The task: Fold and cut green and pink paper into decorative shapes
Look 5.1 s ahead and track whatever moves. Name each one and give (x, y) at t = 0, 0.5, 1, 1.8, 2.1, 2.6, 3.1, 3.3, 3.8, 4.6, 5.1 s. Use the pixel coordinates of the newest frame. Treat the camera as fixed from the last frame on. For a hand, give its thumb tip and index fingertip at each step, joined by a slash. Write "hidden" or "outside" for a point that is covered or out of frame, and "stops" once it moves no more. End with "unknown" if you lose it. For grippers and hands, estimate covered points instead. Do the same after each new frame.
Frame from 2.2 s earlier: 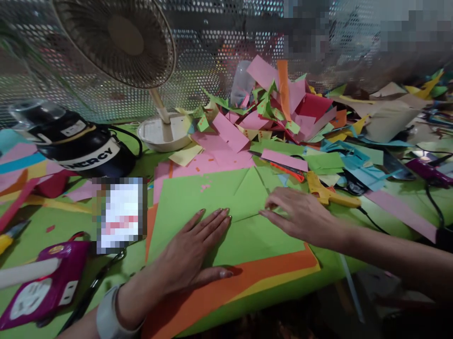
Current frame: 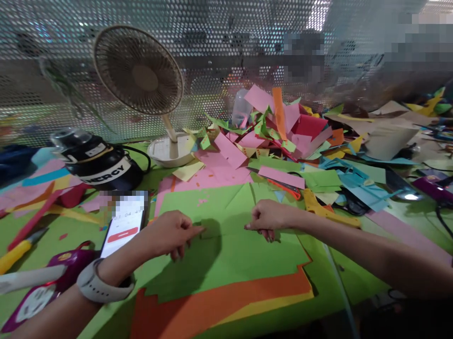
folded green paper piece: (232, 215) (232, 209) (229, 209) (229, 209) (230, 209) (228, 211) (230, 209) (230, 209) (231, 209) (229, 210) (233, 205)
orange utility knife: (285, 189) (274, 182) (268, 175) (261, 185) (263, 186) (263, 190) (266, 218) (265, 226) (267, 228) (260, 230) (265, 221)
pink paper strip: (282, 177) (269, 172) hidden hidden hidden (261, 181) stops
left hand: (213, 229)/(189, 247) (235, 274)/(240, 230) (230, 283)/(236, 232) (230, 281)/(235, 232) (230, 280)/(235, 232) (227, 279)/(229, 226) unknown
right hand: (241, 231)/(261, 232) (276, 186)/(271, 184) (282, 182)/(265, 167) (262, 189)/(262, 175) (267, 188)/(267, 186) (272, 193)/(267, 187) (279, 223)/(270, 212) (279, 228)/(267, 221) (286, 228)/(267, 225) (277, 231)/(260, 227) (279, 225)/(265, 217)

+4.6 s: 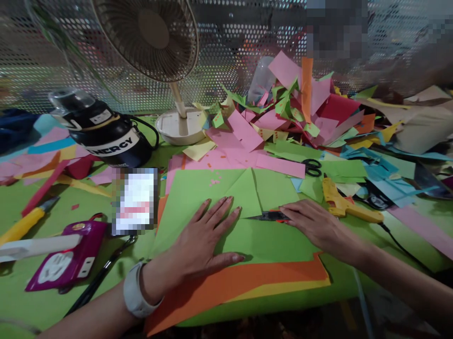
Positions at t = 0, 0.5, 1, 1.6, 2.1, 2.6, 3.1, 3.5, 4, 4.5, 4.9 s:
orange utility knife: (275, 217) (281, 208) (276, 211) (271, 213) (267, 214) (267, 215) (262, 217) (257, 218) (256, 218) (253, 219) (249, 222)
left hand: (240, 259)/(242, 209) (255, 255)/(249, 202) (240, 257)/(237, 203) (240, 258)/(235, 204) (240, 258)/(237, 204) (230, 260)/(229, 204) (230, 263)/(229, 206) (230, 265)/(228, 207) (230, 202)/(228, 201) (225, 205)/(227, 206) (226, 204)/(228, 204)
right hand: (294, 220)/(276, 214) (297, 213)/(282, 205) (289, 215)/(276, 208) (286, 219)/(272, 211) (282, 221)/(268, 213) (283, 221)/(269, 215) (280, 224)/(264, 217) (276, 224)/(261, 218) (274, 225)/(260, 220) (269, 226)/(257, 220) (265, 227)/(253, 222)

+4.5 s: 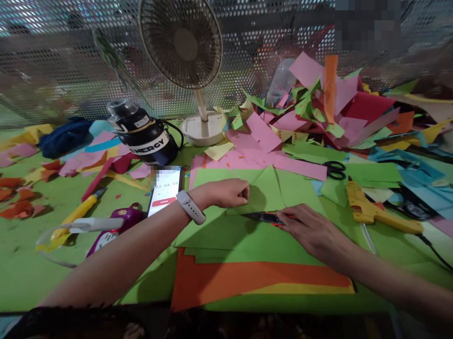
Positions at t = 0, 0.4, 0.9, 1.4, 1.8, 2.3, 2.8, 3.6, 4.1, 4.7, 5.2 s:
folded green paper piece: (264, 193) (265, 192) (265, 191) (264, 184) (266, 187) (270, 185) (261, 185) (271, 201) (263, 210) (248, 208) (269, 209)
orange utility knife: (270, 218) (266, 221) (258, 221) (292, 198) (301, 158) (313, 180) stops
green paper offcut strip: hidden hidden hidden hidden (269, 206) (305, 201) (308, 163) stops
left hand: (243, 203)/(245, 204) (244, 202)/(245, 203) (244, 202)/(246, 202) (242, 211)/(246, 194) (241, 211)/(243, 199) (261, 194)/(257, 173) (259, 202)/(256, 189) (256, 209)/(266, 204) (254, 216)/(254, 222) (223, 216)/(216, 220) (281, 274)/(270, 214)
right hand: (288, 226)/(274, 220) (284, 227)/(271, 221) (277, 228)/(264, 221) (314, 206)/(300, 196) (303, 167)/(298, 162) (296, 186)/(291, 188) (267, 190)/(261, 177) (284, 213)/(274, 211) (277, 215)/(275, 219) stops

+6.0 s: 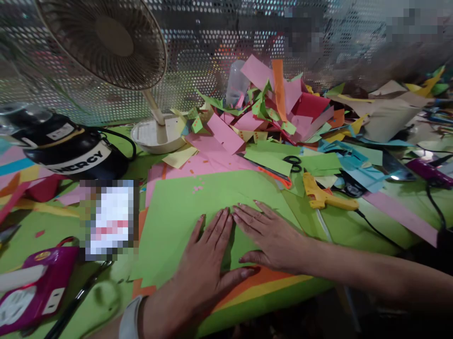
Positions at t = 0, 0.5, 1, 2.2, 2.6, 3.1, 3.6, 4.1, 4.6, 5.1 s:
folded green paper piece: (232, 215) (234, 214) (246, 210) (218, 217) (226, 214) (220, 214) (218, 217) (229, 215) stops
left hand: (250, 274)/(237, 217) (249, 275)/(239, 217) (249, 274)/(237, 217) (205, 237)/(194, 232) (220, 220)/(217, 224) (205, 225)/(201, 230) (197, 230)/(196, 223) (247, 247)/(230, 212) (266, 256)/(229, 213) (267, 266)/(229, 215)
right hand: (239, 264)/(232, 220) (242, 263)/(236, 216) (266, 236)/(268, 197) (244, 264)/(232, 217) (243, 266)/(232, 218) (244, 261)/(230, 216) (243, 260)/(230, 214) (242, 257)/(229, 215) (246, 250)/(231, 216) (244, 254)/(231, 217)

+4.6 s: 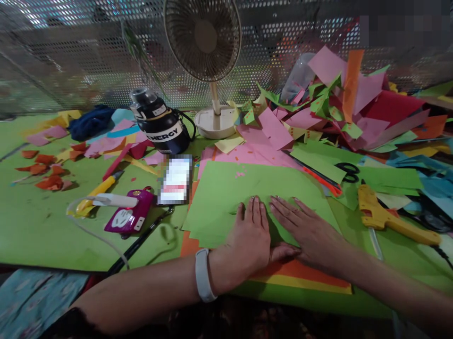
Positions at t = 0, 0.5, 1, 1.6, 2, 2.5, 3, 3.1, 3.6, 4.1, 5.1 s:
folded green paper piece: (268, 207) (267, 206) (258, 205) (268, 204) (262, 207) (270, 204) (262, 202) (269, 196) (270, 202) (270, 205) (266, 197)
left hand: (298, 254)/(264, 204) (297, 264)/(264, 206) (277, 270)/(240, 210) (265, 271)/(230, 213) (257, 269)/(230, 212) (257, 264)/(233, 210) (254, 227)/(241, 196) (254, 212)/(253, 196) (252, 210)/(258, 210) (252, 210)/(258, 210) (252, 202)/(250, 207)
right hand: (276, 242)/(270, 205) (274, 245)/(267, 207) (272, 249)/(267, 204) (287, 234)/(290, 193) (253, 248)/(253, 208) (310, 223)/(313, 202) (286, 215)/(289, 216) (286, 211)/(290, 211) (282, 214)/(284, 210) (281, 213)/(281, 212) (281, 204)/(282, 208)

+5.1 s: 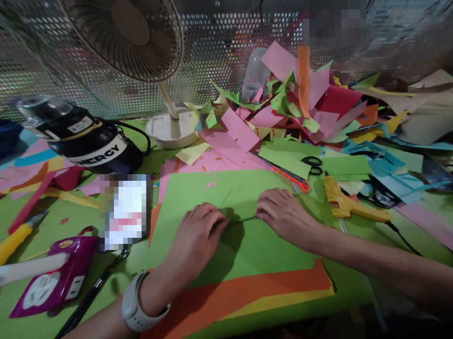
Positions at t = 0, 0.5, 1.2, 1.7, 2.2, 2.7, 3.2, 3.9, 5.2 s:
folded green paper piece: (241, 209) (248, 204) (248, 212) (248, 212) (248, 214) (243, 214) (240, 215) (228, 217) (255, 211)
left hand: (226, 220)/(225, 225) (260, 256)/(252, 212) (260, 262)/(252, 215) (265, 265)/(248, 213) (274, 271)/(245, 212) (257, 265)/(236, 212) (259, 266)/(234, 214) (247, 280)/(219, 218) (264, 274)/(249, 214)
right hand: (257, 213)/(259, 216) (257, 211)/(259, 215) (258, 237)/(252, 207) (254, 253)/(250, 212) (256, 246)/(248, 211) (252, 250)/(250, 211) (250, 252)/(248, 212) (251, 254)/(242, 213) (265, 254)/(259, 209)

